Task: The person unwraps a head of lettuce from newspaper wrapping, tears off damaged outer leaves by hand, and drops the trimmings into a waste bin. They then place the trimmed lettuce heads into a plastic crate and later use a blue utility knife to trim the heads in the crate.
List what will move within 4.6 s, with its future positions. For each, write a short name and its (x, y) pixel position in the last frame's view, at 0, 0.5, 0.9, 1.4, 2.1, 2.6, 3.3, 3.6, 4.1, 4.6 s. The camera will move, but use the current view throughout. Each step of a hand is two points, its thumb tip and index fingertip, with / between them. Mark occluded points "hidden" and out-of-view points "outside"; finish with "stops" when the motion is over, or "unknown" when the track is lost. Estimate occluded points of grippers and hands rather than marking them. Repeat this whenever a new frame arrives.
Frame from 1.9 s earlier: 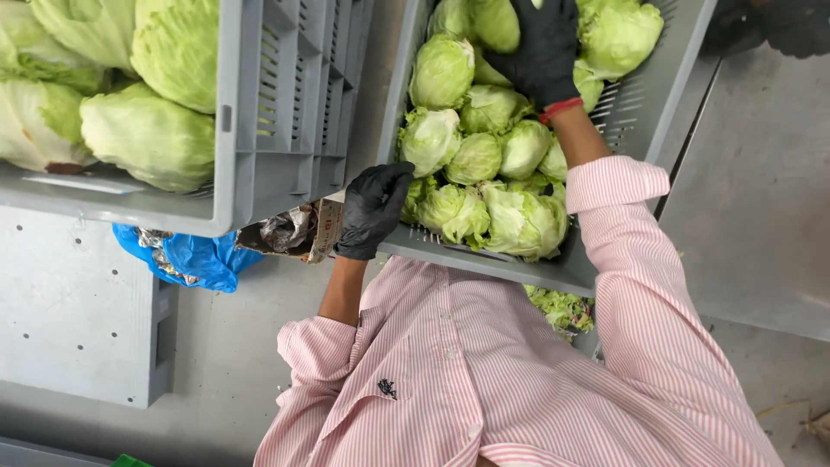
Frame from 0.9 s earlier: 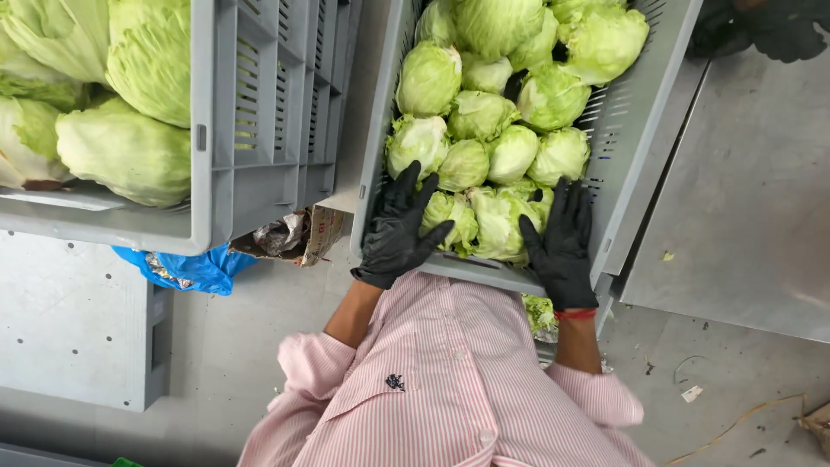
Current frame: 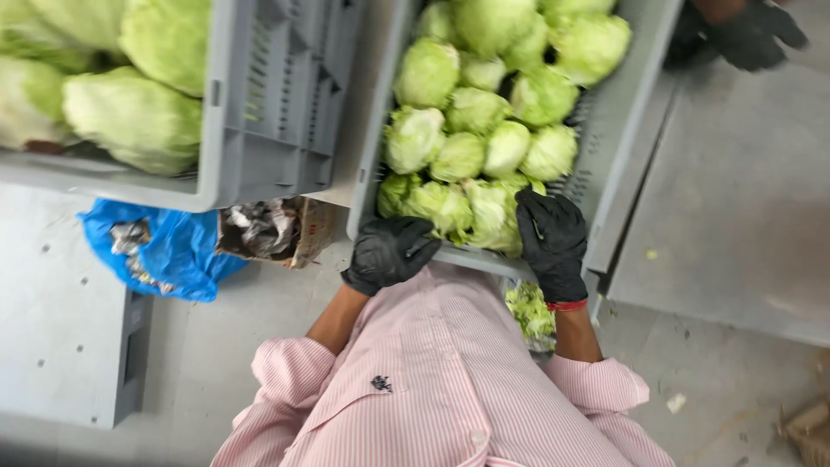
grey plastic crate of trimmed lettuce: (499, 110) (538, 103) (525, 70) (518, 20) (522, 34) (530, 36) (566, 19) (560, 19) (547, 29) (541, 30)
left hand: (436, 246)/(429, 230) (467, 235)/(462, 201) (470, 216)/(463, 182) (475, 198)/(461, 167) (461, 162)/(447, 121) (450, 169)/(445, 140) (451, 158)/(449, 140) (432, 146)/(431, 138) stops
right hand: (522, 212)/(524, 197) (512, 223)/(523, 227) (501, 175)/(518, 186) (492, 155)/(520, 176) (519, 160)/(515, 167) (528, 178)/(555, 150) (535, 182)/(562, 151) (539, 181)/(559, 152) stops

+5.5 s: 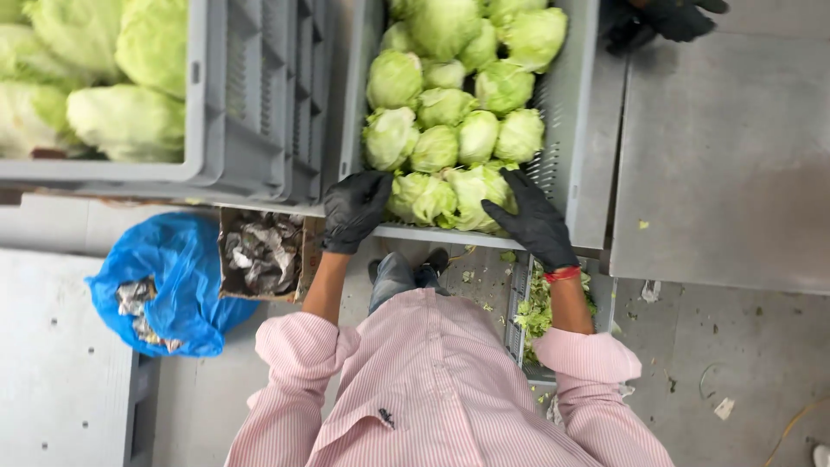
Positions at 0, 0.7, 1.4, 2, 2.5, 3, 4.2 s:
grey plastic crate of trimmed lettuce: (464, 97) (478, 86) (564, 80) (527, 75) (518, 73) (500, 76) (524, 68)
left hand: (386, 178)/(383, 175) (407, 194)/(389, 155) (434, 212)/(429, 168) (427, 209)/(419, 179) (428, 208)/(417, 182) (428, 208)/(419, 183) (430, 202)/(423, 176)
right hand: (483, 211)/(503, 173) (483, 202)/(507, 171) (495, 193)/(511, 163) (492, 203)/(508, 174) (499, 204)/(514, 174) (498, 202)/(512, 174) (501, 198)/(520, 170)

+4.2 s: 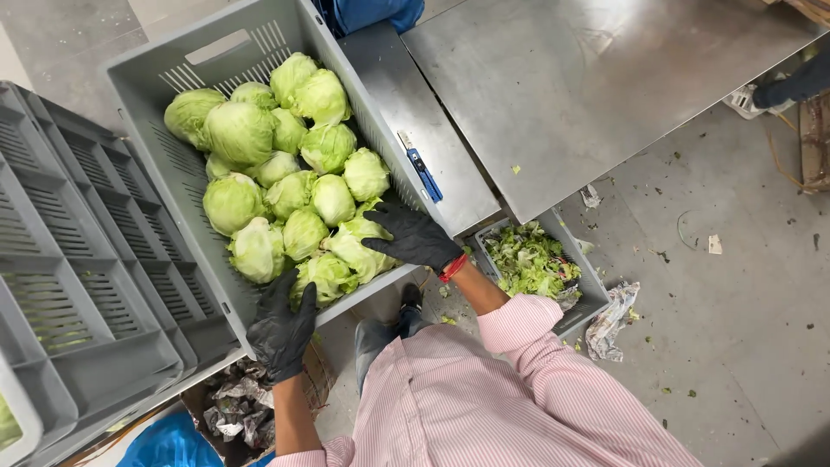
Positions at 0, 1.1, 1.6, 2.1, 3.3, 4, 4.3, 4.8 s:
grey plastic crate of trimmed lettuce: (275, 162) (297, 240) stops
left hand: (311, 288)/(291, 272) (360, 339)/(325, 327) (311, 310)/(260, 315) (369, 339)/(374, 341) (363, 336)/(347, 287) (401, 304)/(398, 297) (403, 313)/(390, 317) (411, 330)/(395, 324)
right hand: (366, 245)/(367, 214) (420, 290)/(417, 268) (385, 246)/(401, 210) (431, 289)/(417, 284) (407, 274)/(394, 252) (346, 363)/(333, 324) (365, 387)/(343, 373) (363, 389)/(345, 366)

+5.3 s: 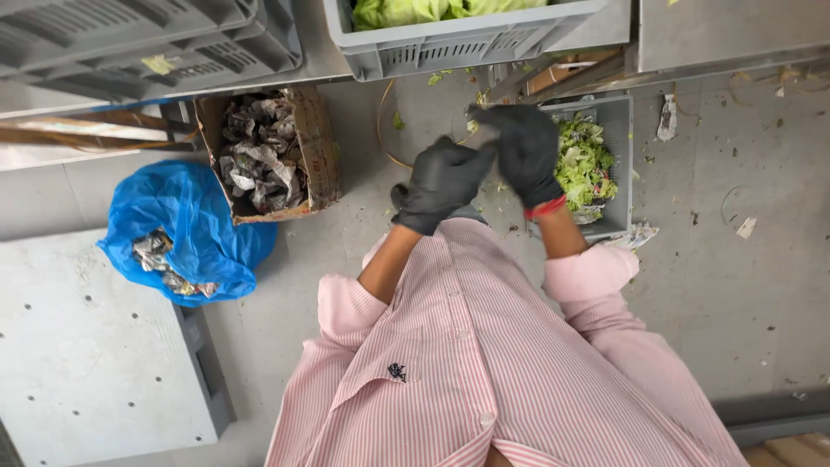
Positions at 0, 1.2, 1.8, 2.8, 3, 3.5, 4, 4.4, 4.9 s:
left hand: (490, 166)/(485, 155) (497, 179)/(503, 177) (493, 188)/(530, 169) (507, 241)/(517, 214) (494, 218)/(501, 203) (516, 248)/(518, 240) (527, 273)/(526, 259) (530, 264)/(514, 251) (378, 121)/(405, 110)
right hand: (484, 147)/(469, 126) (419, 231)/(471, 140) (396, 225)/(397, 166) (578, 121)/(659, 82) (578, 119)/(620, 81) (585, 113)/(585, 79) (641, 134)/(616, 74) (597, 123)/(586, 75) (455, 208)/(456, 194)

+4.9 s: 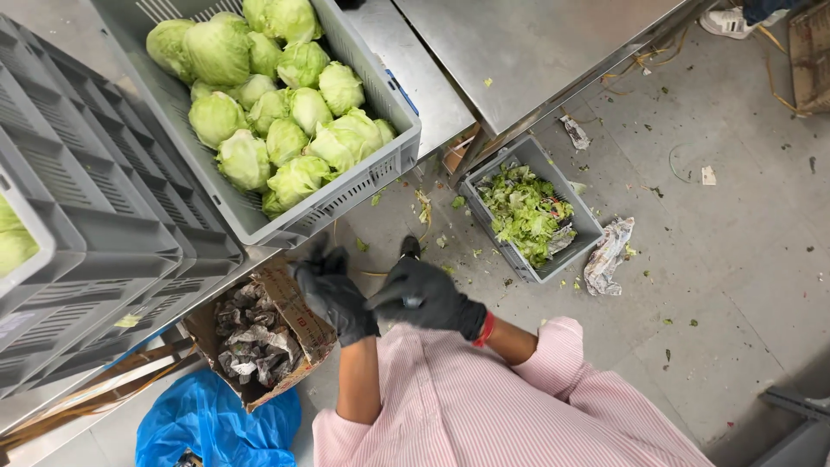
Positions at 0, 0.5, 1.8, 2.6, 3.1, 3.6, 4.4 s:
grey plastic crate of trimmed lettuce: (262, 104) (262, 104) (262, 104) (262, 104) (262, 104) (262, 104) (294, 125)
left hand: (309, 266)/(326, 248) (286, 268)/(271, 247) (344, 296)/(388, 323) (413, 355)/(409, 334) (365, 346)/(373, 337) (301, 282)/(329, 293) (324, 236)/(306, 238)
right hand: (387, 299)/(383, 288) (371, 320)/(368, 310) (406, 314)/(396, 307) (374, 327)/(361, 323) (403, 299)/(388, 309) (410, 236)/(386, 244) (409, 178)/(413, 177)

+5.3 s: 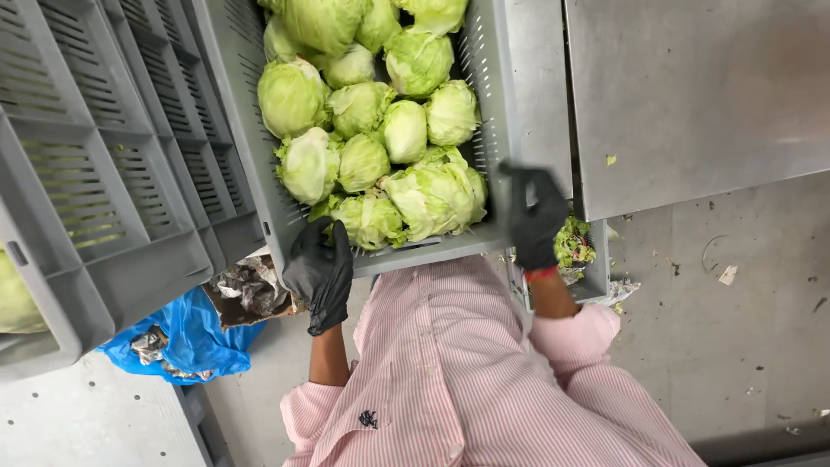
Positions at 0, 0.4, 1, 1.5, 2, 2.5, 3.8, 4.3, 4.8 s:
grey plastic crate of trimmed lettuce: (366, 110) (370, 76) (389, 93) stops
blue utility knife: hidden (510, 106) (630, 88) (503, 59) (441, 27) (433, 34) (442, 41) (437, 42) (441, 54)
green lettuce head: (419, 60) (419, 60) (419, 60) (442, 81) (442, 74) (438, 76) (436, 73) (433, 73) (443, 83)
left hand: (342, 223)/(331, 220) (343, 217)/(328, 212) (404, 109)/(389, 80) (445, 41)/(417, 8) (428, 44)/(427, 25) (429, 45)/(427, 27) (423, 29)/(414, 19) (426, 32)/(418, 28) (428, 38)/(422, 33)
right hand: (508, 170)/(504, 165) (514, 123)/(524, 118) (582, 122)/(618, 105) (506, 106)/(524, 59) (464, 68)/(456, 24) (465, 72)/(450, 29) (465, 80)/(454, 35) (457, 75)/(447, 33) (469, 79)/(461, 54)

